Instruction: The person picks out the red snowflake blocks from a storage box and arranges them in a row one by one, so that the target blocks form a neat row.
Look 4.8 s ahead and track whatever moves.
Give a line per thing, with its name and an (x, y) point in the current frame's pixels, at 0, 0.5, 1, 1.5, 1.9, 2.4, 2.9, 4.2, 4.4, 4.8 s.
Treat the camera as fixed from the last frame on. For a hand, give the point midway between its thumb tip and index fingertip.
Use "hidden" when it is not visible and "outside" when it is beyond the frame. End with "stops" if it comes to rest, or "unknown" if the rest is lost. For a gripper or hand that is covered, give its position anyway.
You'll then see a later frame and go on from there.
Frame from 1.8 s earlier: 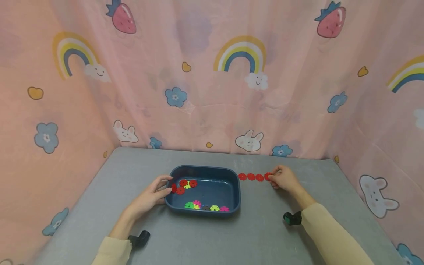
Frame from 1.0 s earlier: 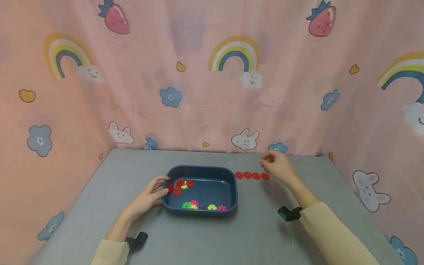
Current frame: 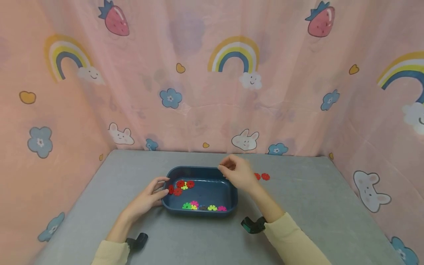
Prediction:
red snowflake block: (191, 184) (191, 184) (190, 184) (190, 185) (190, 186) (191, 187) (195, 184) (254, 173) (262, 172) (273, 170)
right hand: (225, 167) (205, 174) (195, 181) (194, 186) (194, 188) (196, 187) (201, 184) (260, 174) (270, 172) (279, 168)

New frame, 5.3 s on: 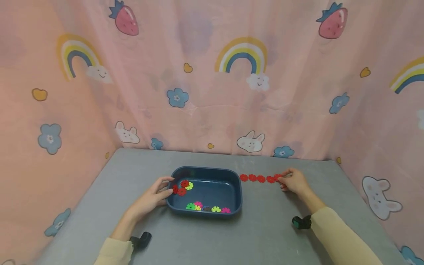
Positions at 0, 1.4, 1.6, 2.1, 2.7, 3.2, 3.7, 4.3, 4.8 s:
right hand: (285, 176) (262, 165) (252, 167) (228, 173) (203, 180) (191, 187) (188, 191) (190, 193) (195, 189)

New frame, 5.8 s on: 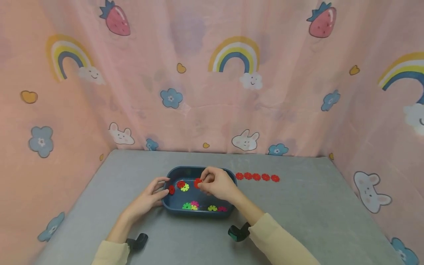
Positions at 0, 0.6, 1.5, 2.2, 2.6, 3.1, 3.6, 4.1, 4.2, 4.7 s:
red snowflake block: (198, 183) (234, 173) (277, 169) (285, 179) stops
right hand: (206, 183) (242, 173) (283, 169) (293, 176) (292, 171) (277, 167) (257, 170) (235, 174) (229, 175) (212, 178)

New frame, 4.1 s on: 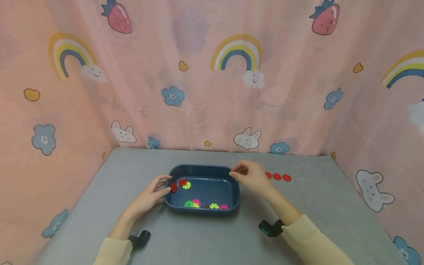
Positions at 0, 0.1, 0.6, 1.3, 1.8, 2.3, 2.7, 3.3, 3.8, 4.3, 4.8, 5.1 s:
red snowflake block: (183, 182) (183, 182) (183, 182) (183, 182) (183, 181) (182, 182) (182, 184) (181, 184) (185, 183) (190, 189) (206, 187) (221, 183)
right hand: (237, 173) (231, 174) (214, 176) (195, 178) (189, 180) (189, 181) (189, 183) (190, 184) (193, 181) (197, 186) (213, 185) (230, 183)

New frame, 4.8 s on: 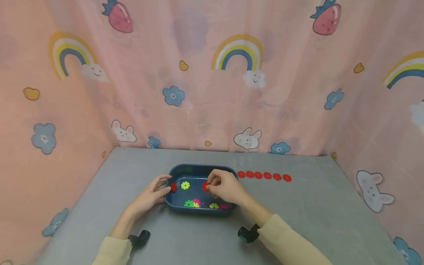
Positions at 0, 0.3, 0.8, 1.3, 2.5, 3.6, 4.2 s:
red snowflake block: (206, 187) (222, 183) (253, 178) (278, 168) (296, 179) hidden (297, 180)
right hand: (214, 185) (230, 183) (261, 178) (285, 167) (304, 175) (274, 158) (240, 165)

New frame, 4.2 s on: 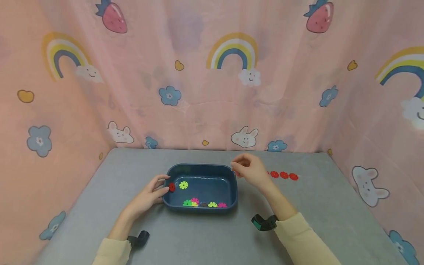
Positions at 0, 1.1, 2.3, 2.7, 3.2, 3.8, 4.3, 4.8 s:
red snowflake block: (172, 187) (172, 187) (175, 189) (177, 190) (178, 190) (177, 190) (179, 188) (184, 181)
right hand: (237, 163) (190, 179) (180, 189) (183, 189) (184, 189) (184, 189) (185, 186) (190, 180)

